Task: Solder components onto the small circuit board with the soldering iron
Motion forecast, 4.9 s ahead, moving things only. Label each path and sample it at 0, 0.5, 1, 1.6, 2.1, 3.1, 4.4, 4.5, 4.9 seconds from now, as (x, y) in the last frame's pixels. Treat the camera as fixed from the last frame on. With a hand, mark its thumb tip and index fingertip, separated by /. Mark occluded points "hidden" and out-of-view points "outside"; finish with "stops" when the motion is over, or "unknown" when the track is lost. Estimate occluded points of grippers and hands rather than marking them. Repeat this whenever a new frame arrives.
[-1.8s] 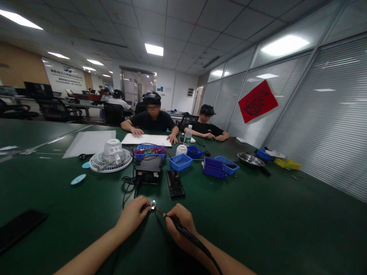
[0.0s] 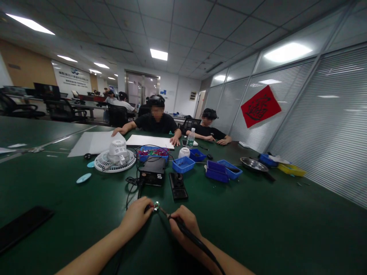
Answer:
black soldering iron: (179, 225) (179, 224) (180, 224) (183, 219) (184, 219) (185, 218) (180, 224) stops
right hand: (172, 219)/(172, 222) (173, 219)/(171, 222) (173, 218)/(173, 222) (174, 213)/(173, 219) (175, 214)/(175, 220) (176, 212)/(177, 219) (174, 219)/(174, 224) stops

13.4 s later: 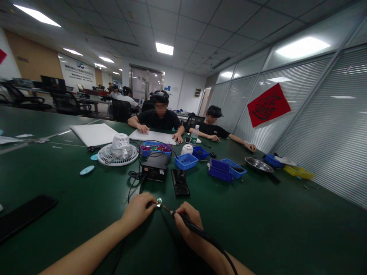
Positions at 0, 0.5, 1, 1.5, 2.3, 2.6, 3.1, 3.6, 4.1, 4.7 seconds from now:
black soldering iron: (185, 221) (184, 221) (185, 221) (184, 219) (184, 221) (185, 219) (184, 218) (185, 215) (190, 210) (189, 211)
right hand: (177, 214)/(178, 221) (177, 214)/(178, 221) (178, 214)/(178, 221) (177, 213)/(177, 219) (176, 214)/(176, 220) (177, 214)/(175, 218) (175, 212)/(173, 215) (176, 210)/(174, 215) (179, 206)/(178, 207) (178, 207)/(177, 210)

